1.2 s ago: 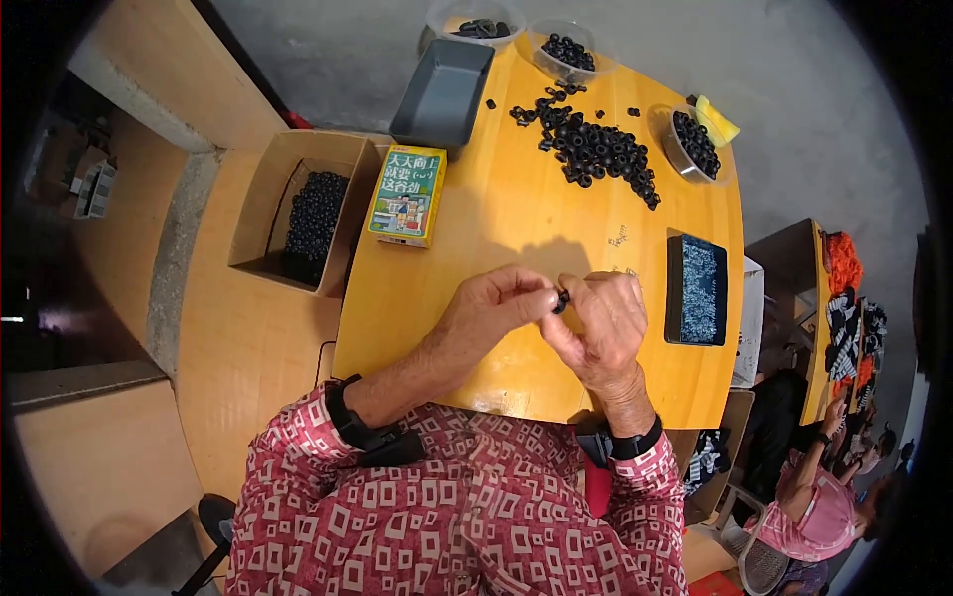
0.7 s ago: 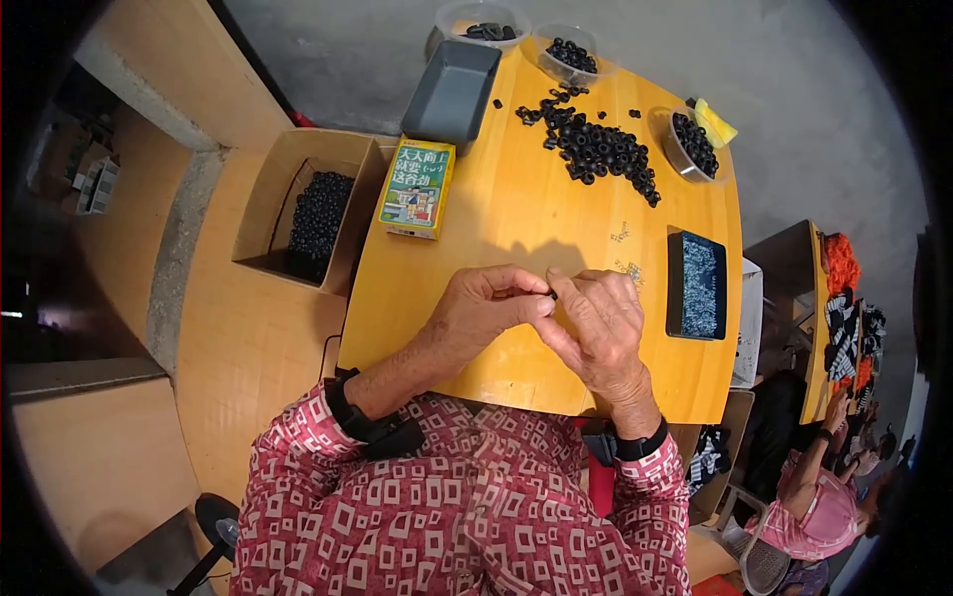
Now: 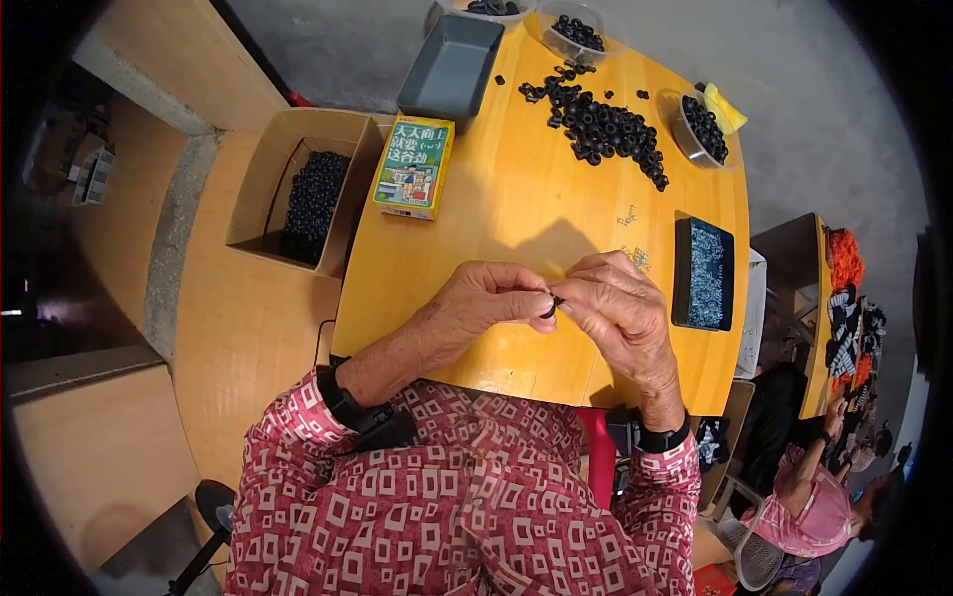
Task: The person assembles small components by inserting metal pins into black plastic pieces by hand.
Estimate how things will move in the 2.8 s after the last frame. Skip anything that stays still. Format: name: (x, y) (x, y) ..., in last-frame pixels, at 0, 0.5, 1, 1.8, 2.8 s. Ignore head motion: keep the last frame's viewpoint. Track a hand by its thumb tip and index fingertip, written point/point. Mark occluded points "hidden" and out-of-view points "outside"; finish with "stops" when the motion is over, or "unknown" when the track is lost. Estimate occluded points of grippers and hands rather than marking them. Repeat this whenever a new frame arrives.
right hand: (565, 308)/(560, 282) (575, 297)/(583, 285) (574, 302)/(582, 290) (568, 303)/(577, 288) (548, 317)/(557, 280)

